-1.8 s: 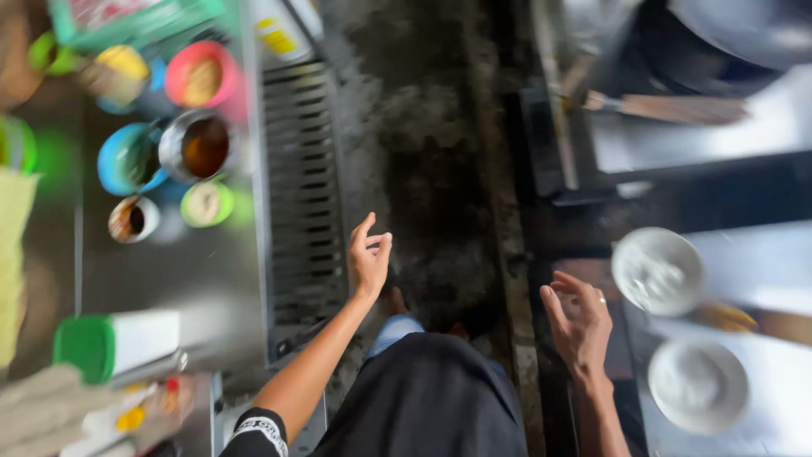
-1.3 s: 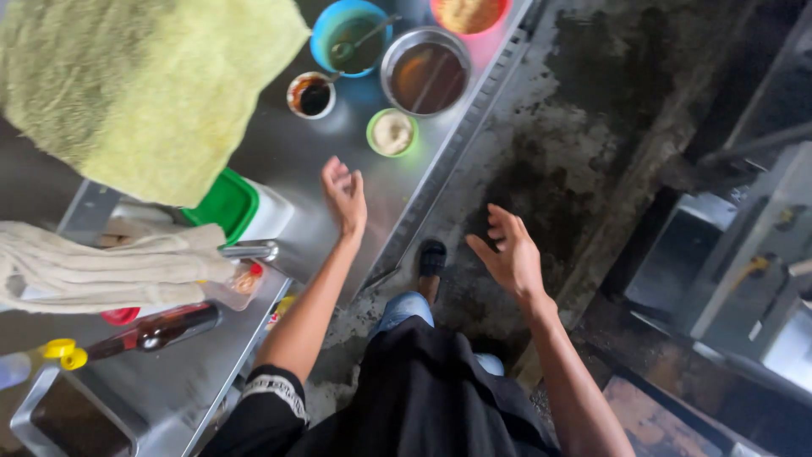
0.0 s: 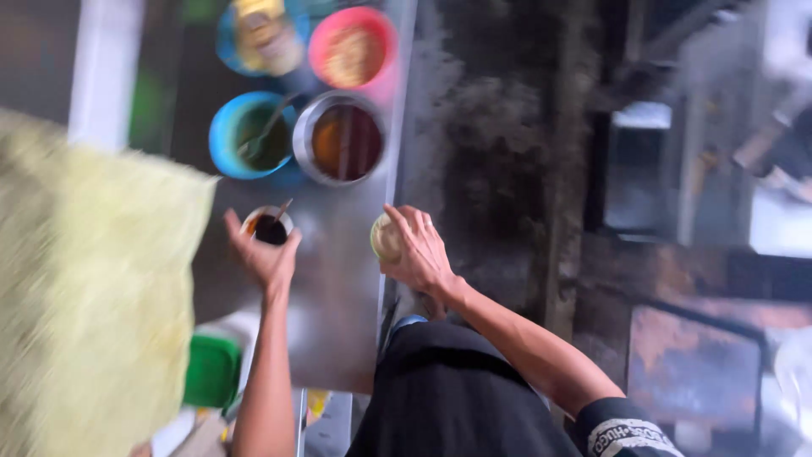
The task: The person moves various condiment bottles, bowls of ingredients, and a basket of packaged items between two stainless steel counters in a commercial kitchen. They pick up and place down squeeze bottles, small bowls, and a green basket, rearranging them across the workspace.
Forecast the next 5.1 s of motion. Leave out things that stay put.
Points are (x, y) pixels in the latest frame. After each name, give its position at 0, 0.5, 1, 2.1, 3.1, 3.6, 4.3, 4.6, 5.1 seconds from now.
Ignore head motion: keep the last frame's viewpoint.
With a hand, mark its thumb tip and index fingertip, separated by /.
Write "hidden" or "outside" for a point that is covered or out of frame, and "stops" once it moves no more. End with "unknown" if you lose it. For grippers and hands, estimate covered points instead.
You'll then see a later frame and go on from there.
small green cup of pale powder: (387, 237) (725, 265) outside (807, 322) stops
small white cup of dark sauce: (268, 230) (407, 205) (608, 287) outside outside stops
white bowl of white granules: outside outside outside outside outside (787, 446) stops
steel pot of brown oil: (340, 138) (340, 138) (340, 138) (340, 138) (340, 138) (340, 138) (340, 138) (340, 138) (309, 119)
blue bowl of greenish liquid with spoon: (252, 135) (252, 135) (252, 135) (252, 135) (252, 135) (252, 135) (252, 135) (252, 135) (226, 135)
left hand: (295, 232)/(235, 210) (456, 235)/(423, 179) (679, 346)/(706, 273) outside (772, 351)/(774, 337) (744, 330)/(733, 295) (400, 214)/(398, 204) (269, 187)/(267, 183) (236, 168)/(232, 172)
right hand: (389, 265)/(389, 202) (723, 284)/(810, 263) outside outside outside outside (527, 180)/(525, 178) (384, 133)/(392, 134) (353, 124)/(355, 133)

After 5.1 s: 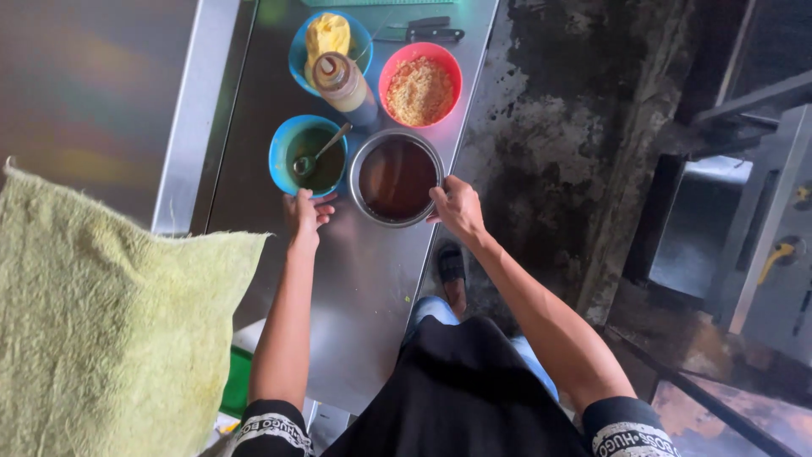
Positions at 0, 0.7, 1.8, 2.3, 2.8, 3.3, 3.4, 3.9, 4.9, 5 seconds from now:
steel pot of brown oil: (396, 178) (579, 231) outside outside outside outside outside hidden hidden hidden
blue bowl of greenish liquid with spoon: (308, 156) (397, 193) outside outside outside outside stops
red bowl of minced garlic: (420, 86) (420, 86) (420, 86) (420, 86) (420, 86) (420, 86) (420, 86) (420, 86) (415, 50) (416, 51)
blue bowl of yellow margarine: (330, 51) (330, 51) (330, 51) (330, 51) (330, 51) (330, 51) (330, 51) (330, 51) (327, 18) (324, 25)
left hand: (309, 187)/(304, 187) (377, 228)/(370, 215) outside outside outside outside outside (551, 260)/(543, 240) (311, 54)/(311, 60) (307, 65)/(306, 67)
right hand: (436, 190)/(434, 196) (609, 261)/(603, 271) outside outside outside outside outside outside (439, 63)/(444, 68) (439, 64)/(439, 71)

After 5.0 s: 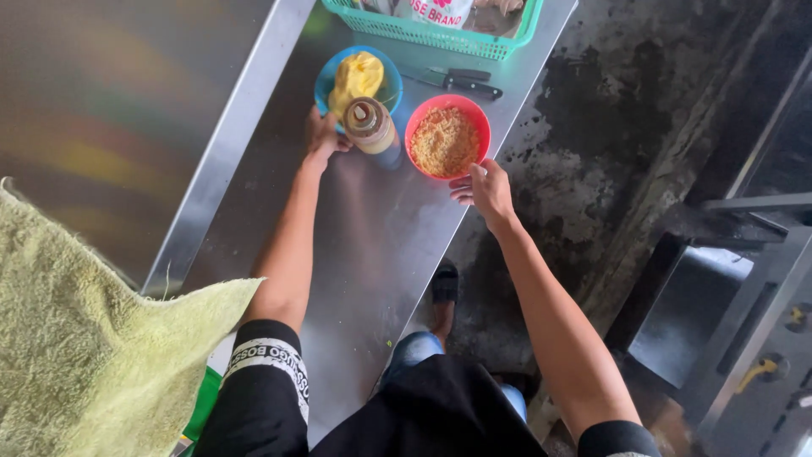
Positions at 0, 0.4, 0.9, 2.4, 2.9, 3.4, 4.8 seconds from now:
red bowl of minced garlic: (448, 138) (446, 188) (545, 411) outside stops
blue bowl of yellow margarine: (359, 86) (277, 190) (350, 265) outside outside stops
squeeze bottle of dark sauce: (373, 131) (373, 131) (373, 131) (373, 131) (373, 131) (373, 131) (567, 378)
left hand: (330, 115)/(327, 113) (267, 220)/(259, 214) (348, 313)/(345, 295) outside outside (518, 419)/(496, 372) (570, 420)/(575, 378)
right hand: (470, 166)/(468, 166) (473, 219)/(468, 217) (556, 449)/(548, 440) outside outside outside/(584, 445) (578, 447)/(637, 417)

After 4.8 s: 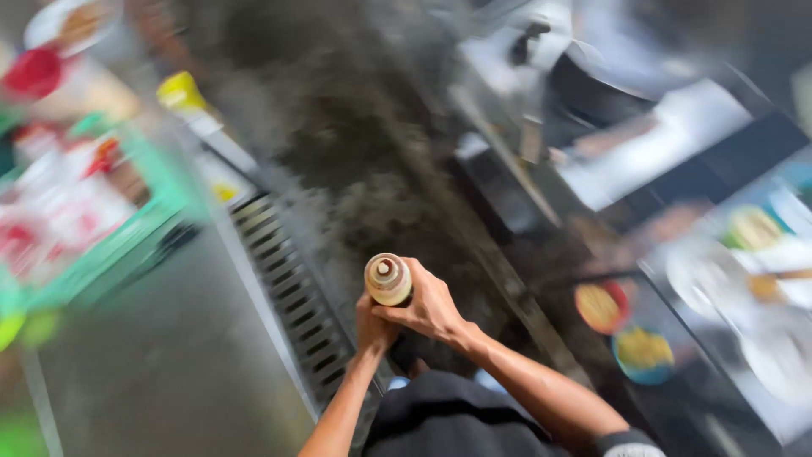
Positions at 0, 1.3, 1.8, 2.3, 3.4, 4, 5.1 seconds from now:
squeeze bottle of dark sauce: (388, 282) outside hidden hidden hidden hidden hidden
green plastic basket of packets: (76, 209) (76, 209) (76, 209) (76, 209) (116, 286) (101, 305) (306, 273)
left hand: (415, 300)/(392, 276) (564, 298)/(524, 259) (439, 319)/(399, 308) (256, 313)/(236, 312) (24, 351)/(55, 357) outside/(14, 356) (232, 315)/(236, 330)
right hand: (375, 313)/(392, 256) outside unknown

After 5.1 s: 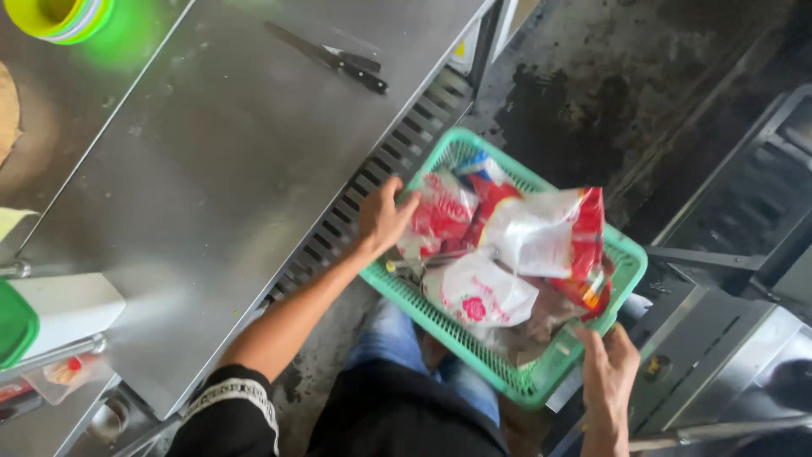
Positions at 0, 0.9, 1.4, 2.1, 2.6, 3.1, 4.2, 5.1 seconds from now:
green plastic basket of packets: (502, 267) (516, 147) (474, 111) (476, 224) stops
beige towel with red print: outside outside outside outside outside outside outside (252, 92)
left hand: (417, 195)/(403, 205) (465, 114)/(454, 118) (403, 87)/(396, 91) (473, 142)/(455, 131) (607, 294)/(598, 260) (553, 278)/(523, 247) (390, 11)/outside (386, 153)/(361, 144)
right hand: (584, 333)/(583, 330) (566, 176)/(570, 172) (533, 118)/(535, 121) (571, 171)/(566, 180) (653, 312)/(638, 320) (681, 276)/(661, 282) outside (610, 247)/(598, 250)

